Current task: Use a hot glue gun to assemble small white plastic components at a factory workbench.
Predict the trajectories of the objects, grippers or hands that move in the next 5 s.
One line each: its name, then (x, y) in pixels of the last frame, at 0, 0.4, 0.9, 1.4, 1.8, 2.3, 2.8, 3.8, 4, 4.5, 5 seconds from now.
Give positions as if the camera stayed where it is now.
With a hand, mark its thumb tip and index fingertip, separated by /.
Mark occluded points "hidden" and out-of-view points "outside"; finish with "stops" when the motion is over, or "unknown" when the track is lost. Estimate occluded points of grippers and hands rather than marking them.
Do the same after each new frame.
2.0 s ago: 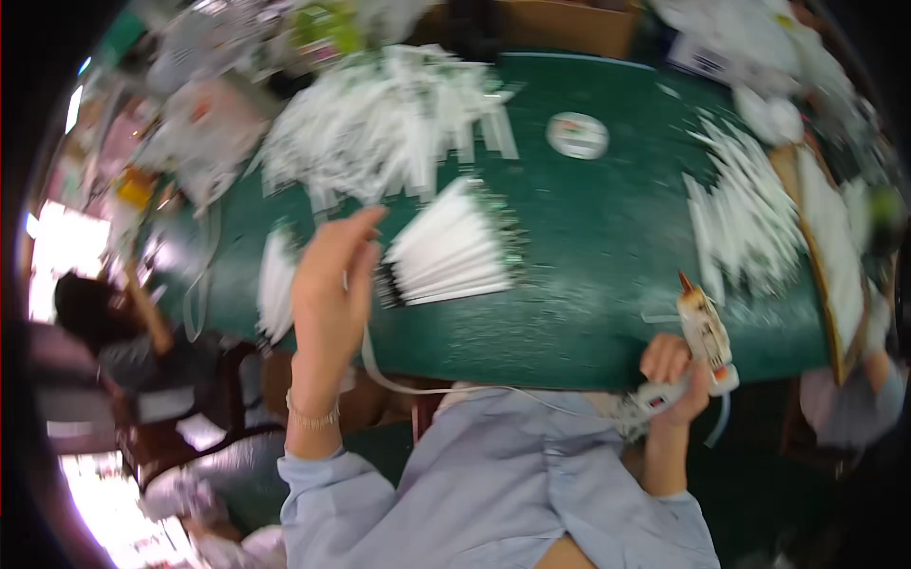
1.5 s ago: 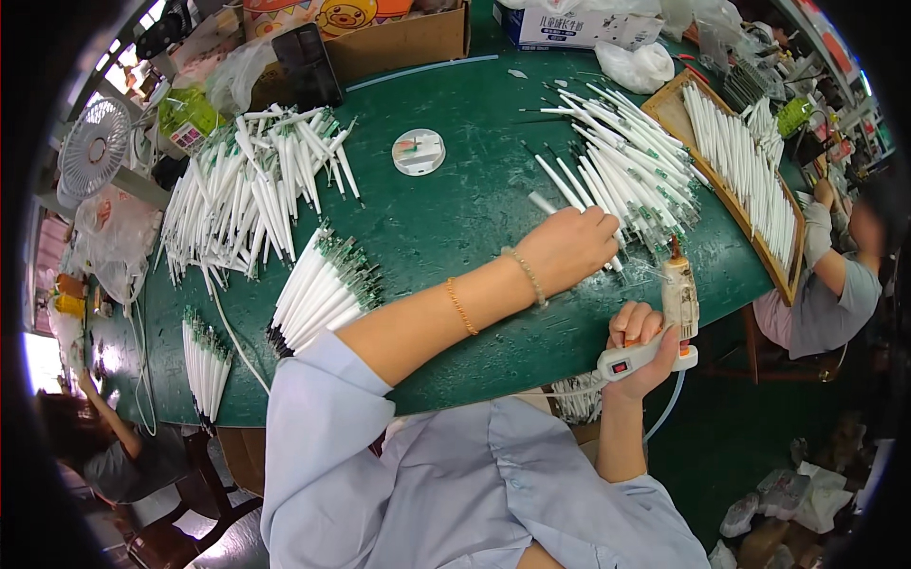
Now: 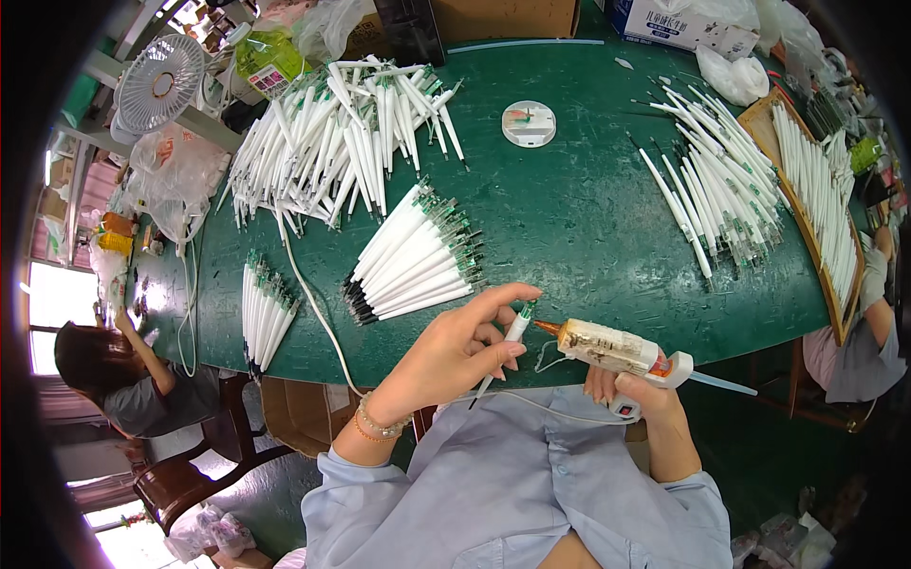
white hot glue gun: (623, 356) (621, 354) (623, 355) (639, 337) (635, 333) (746, 319) (743, 315) (601, 358) (599, 357) (603, 356) (607, 346)
white stylus with green circuit end: (507, 344) (509, 347) (509, 344) (354, 319) hidden hidden hidden hidden hidden hidden hidden
white stylus with green circuit end: (665, 192) (665, 192) (665, 192) (665, 192) (665, 192) (665, 192) (646, 207) (479, 360) (478, 361) (480, 359) (429, 369)
left hand: (518, 350)/(529, 293) (518, 356)/(536, 305) (516, 354)/(534, 303) (377, 341)/(370, 276) (245, 298)/(232, 271) (614, 273)/(635, 257) (667, 223)/(671, 212) (495, 360)/(507, 307) (494, 362)/(511, 310) (494, 359)/(511, 310) (452, 376)/(462, 326)
right hand: (616, 382)/(598, 372) (610, 384)/(590, 363) (609, 383)/(592, 365) (638, 360)/(628, 380) (632, 359)/(621, 377) (749, 329)/(715, 346) (745, 328)/(712, 345) (594, 386)/(577, 376) (593, 384)/(574, 367) (595, 385)/(577, 369) (601, 370)/(594, 383)

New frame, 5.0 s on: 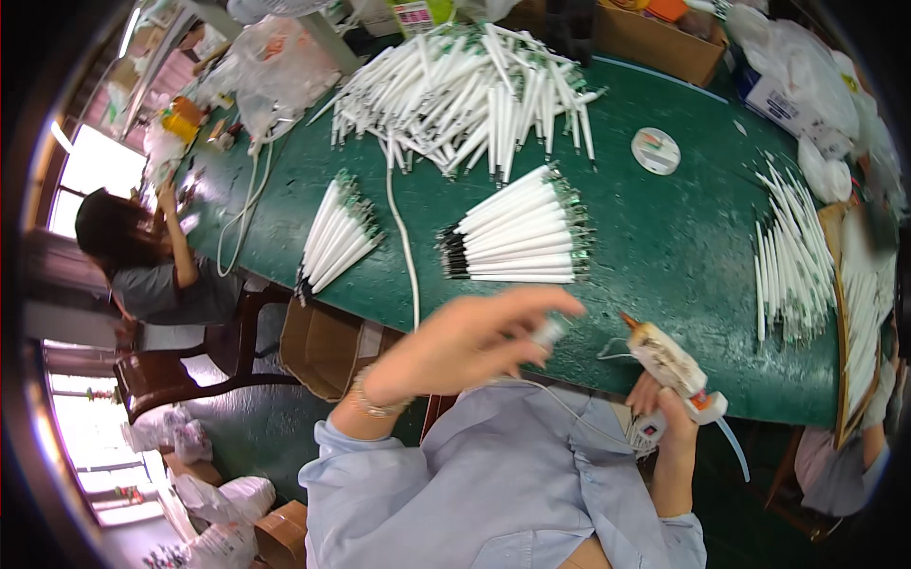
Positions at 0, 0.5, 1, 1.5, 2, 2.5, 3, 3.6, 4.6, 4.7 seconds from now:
white hot glue gun: (669, 370) (703, 367) (784, 386) (782, 385) (687, 373) (677, 371) (677, 373) (675, 369) (790, 391) (791, 390)
white stylus with green circuit end: (541, 337) (314, 219) hidden hidden hidden hidden hidden hidden hidden hidden
white stylus with green circuit end: (759, 296) (759, 296) (759, 296) (721, 277) (622, 317) (611, 323) (611, 321) (614, 336) hidden hidden
left hand: (542, 354)/(567, 309) (319, 215)/(326, 183) (724, 288)/(736, 288) (729, 298)/(736, 285) (611, 336)/(637, 287) (601, 341)/(633, 296) (601, 339)/(634, 295) (603, 352)/(641, 302) (702, 270)/(732, 269) (718, 264)/(745, 264)
right hand: (660, 389)/(646, 401) (702, 389)/(677, 408) (782, 402)/(752, 404) (780, 403)/(750, 408) (680, 401)/(660, 397) (662, 397)/(649, 382) (660, 398)/(649, 382) (668, 389)/(650, 390) (786, 405)/(756, 408) (787, 406)/(757, 408)

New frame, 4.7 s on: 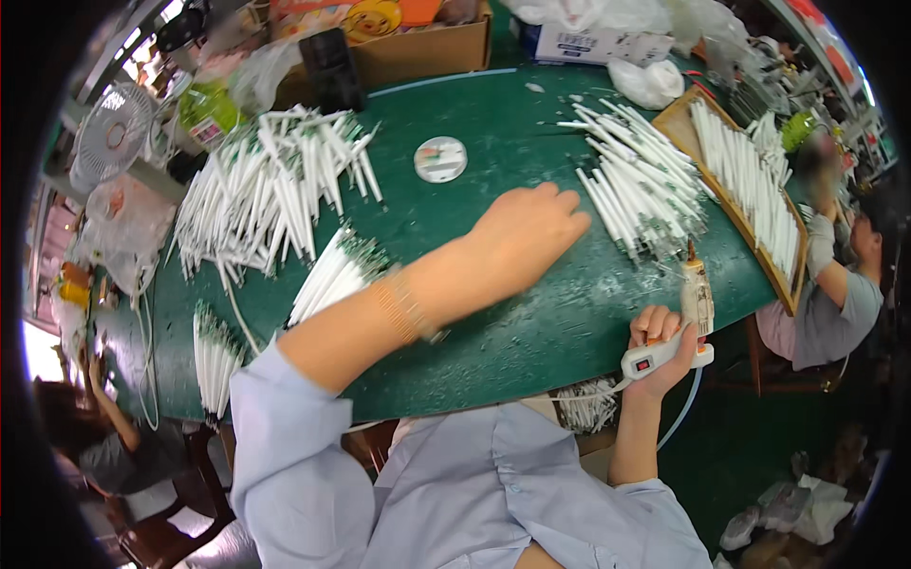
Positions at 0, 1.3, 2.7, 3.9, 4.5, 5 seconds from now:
white hot glue gun: (695, 310) (697, 306) (630, 330) (518, 288) (454, 305) (467, 312)
white stylus with green circuit end: hidden hidden (498, 317) (485, 389) hidden hidden
translucent white plastic bag: hidden hidden (586, 0) (586, 0) (586, 0) outside
left hand: (545, 237)/(575, 222) (549, 285)/(572, 229) (480, 322)/(526, 284) (521, 369)/(518, 339) (488, 359)/(479, 336) (494, 362)/(480, 332)
right hand: (698, 327)/(665, 345) (689, 315)/(659, 310) (619, 341)/(591, 345) (557, 366)/(559, 282) (630, 35)/outside outside

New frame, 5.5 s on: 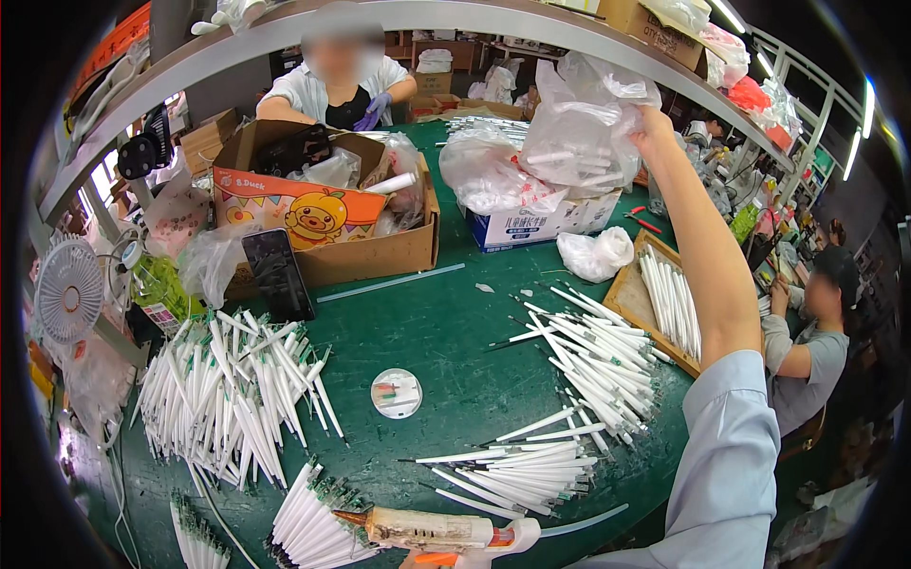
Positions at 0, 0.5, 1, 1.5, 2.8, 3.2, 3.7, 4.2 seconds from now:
white hot glue gun: (444, 533) (446, 532) (448, 532) (458, 529) (433, 530) (426, 542) (440, 539) (443, 539)
translucent white plastic bag: (587, 125) (596, 102) (591, 103) (581, 123) (641, 151) stops
left hand: outside/(460, 555) outside/(460, 553) outside/(461, 552) outside/(468, 552) outside/(460, 563) outside/(490, 565) outside/(475, 568) outside
right hand: (633, 93)/(632, 92) (634, 95)/(638, 90) (632, 99)/(628, 91) (589, 151)/(601, 148) unknown

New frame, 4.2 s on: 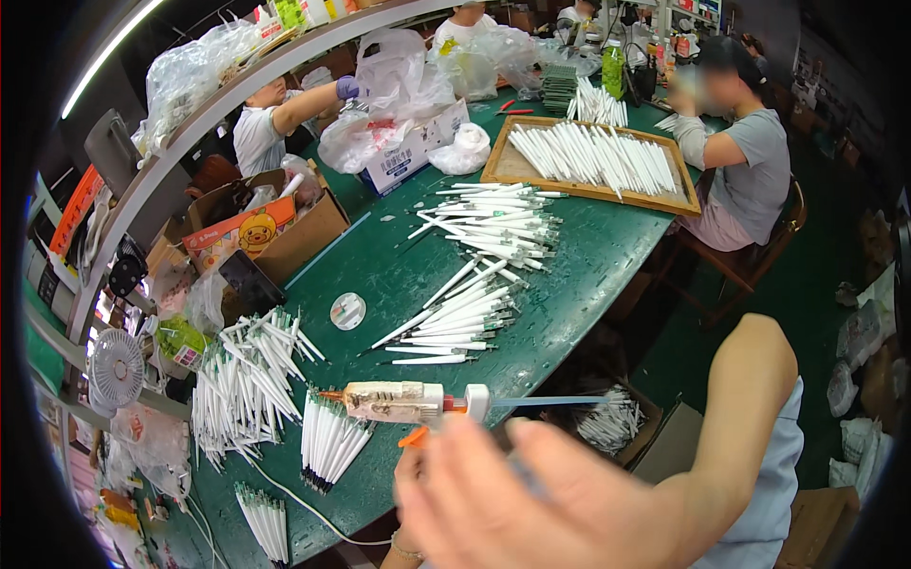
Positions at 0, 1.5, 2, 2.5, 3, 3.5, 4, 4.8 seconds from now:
white hot glue gun: (410, 404) (491, 369) (490, 421) (483, 425) (482, 424) (476, 409) (480, 393) (479, 389)
white stylus with green circuit end: hidden (420, 454) (404, 457) (407, 459) (406, 458) (396, 464) (366, 496) hidden
left hand: (452, 450)/(442, 433) (421, 447)/(399, 412) (414, 463)/(398, 429) (416, 466)/(403, 431) (414, 464)/(403, 432) (401, 464)/(385, 429) (356, 493)/(334, 457) (238, 514)/(218, 498)
right hand: (462, 526)/(457, 469) (494, 388)/(492, 401) (495, 441)/(498, 447) (483, 447)/(489, 449) (489, 447)/(478, 447) (480, 428)/(489, 439) (485, 408)/(500, 428) (486, 405)/(501, 422)

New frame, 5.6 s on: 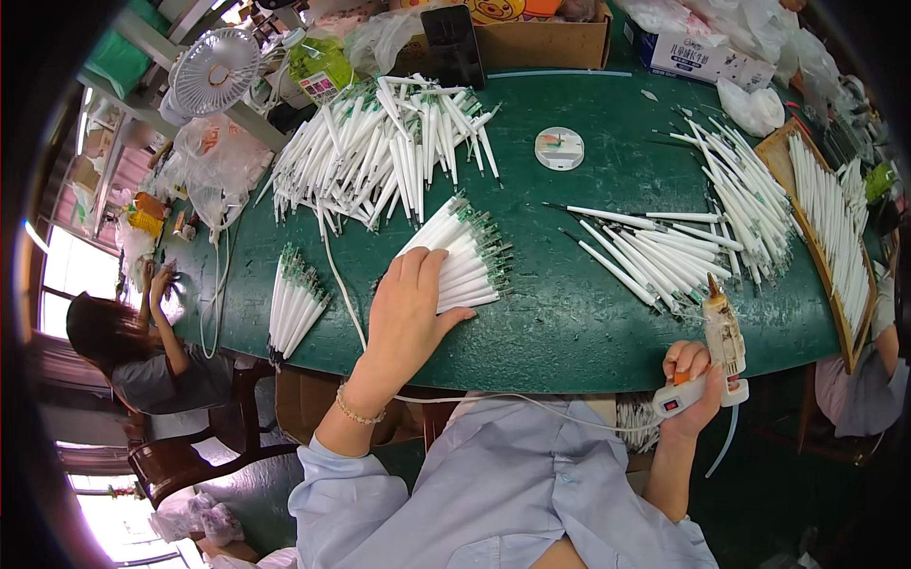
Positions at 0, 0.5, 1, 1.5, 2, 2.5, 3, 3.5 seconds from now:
white hot glue gun: (723, 346) (728, 362) (752, 393) (752, 355) (750, 359) (732, 365) (736, 363) (734, 318)
large bundle of white styluses: (458, 267) (468, 268) (451, 256) (643, 495) hidden hidden hidden hidden
small bundle of white styluses: (431, 230) (431, 230) (431, 230) (431, 230) (431, 230) (433, 241) (442, 225) (618, 481)
left hand: (463, 312)/(446, 255) (458, 313)/(466, 258) (439, 289)/(446, 232) (617, 488)/(650, 475) (614, 499)/(647, 477) (427, 267)/(398, 222) (429, 257)/(428, 210) (592, 479)/(631, 455)
right hand: (721, 363)/(694, 379) (725, 378)/(697, 391) (750, 410)/(719, 422) (748, 368)/(713, 360) (741, 375)/(710, 366) (721, 386)/(701, 380) (725, 383)/(704, 378) (720, 335)/(699, 315)

